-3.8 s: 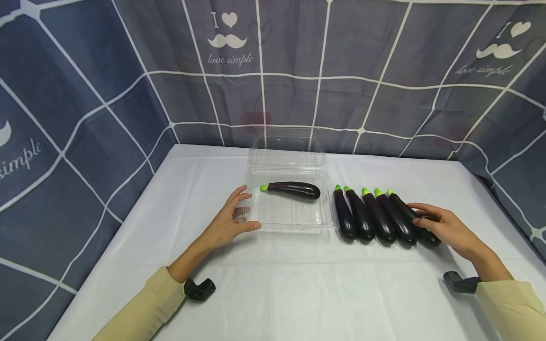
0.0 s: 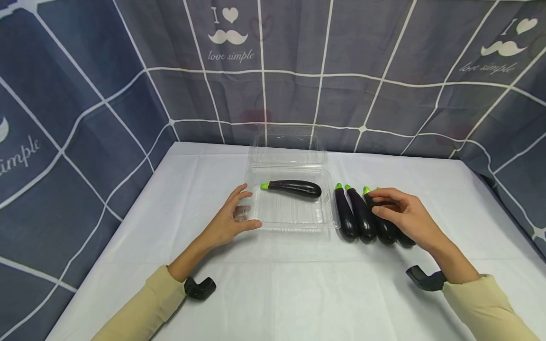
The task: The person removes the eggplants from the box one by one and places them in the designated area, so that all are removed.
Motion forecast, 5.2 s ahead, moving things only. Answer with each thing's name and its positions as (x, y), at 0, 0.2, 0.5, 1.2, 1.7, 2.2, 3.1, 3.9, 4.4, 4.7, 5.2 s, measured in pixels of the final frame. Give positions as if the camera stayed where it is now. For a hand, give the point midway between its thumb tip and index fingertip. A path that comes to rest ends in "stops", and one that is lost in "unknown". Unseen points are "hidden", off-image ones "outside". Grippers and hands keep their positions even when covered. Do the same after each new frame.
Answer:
dark purple eggplant with green stem: (294, 188) (294, 188) (294, 188) (294, 188) (293, 187) (288, 194) (285, 200) (292, 190) (298, 181) (306, 183) (317, 189)
right hand: (371, 202) (358, 201) (339, 200) (305, 187) (292, 183) (288, 191) (282, 202) (287, 191) (293, 181) (301, 182) (313, 188)

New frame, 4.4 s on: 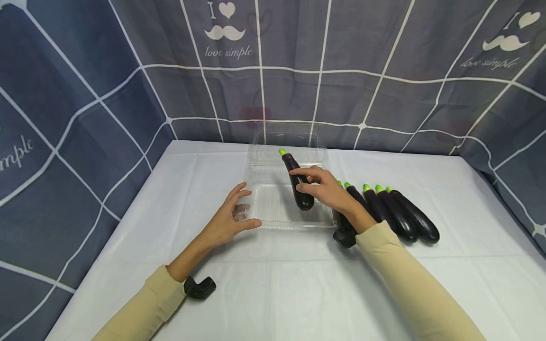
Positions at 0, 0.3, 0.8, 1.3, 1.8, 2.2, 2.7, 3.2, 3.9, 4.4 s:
dark purple eggplant with green stem: (298, 180) (306, 181) (317, 188) (331, 192) (343, 197) (358, 201) (373, 203) (393, 206) (419, 213) (429, 213)
right hand: (292, 180) (300, 180) (313, 186) (326, 190) (340, 195) (357, 200) (372, 204) (392, 208) (419, 215) (430, 214)

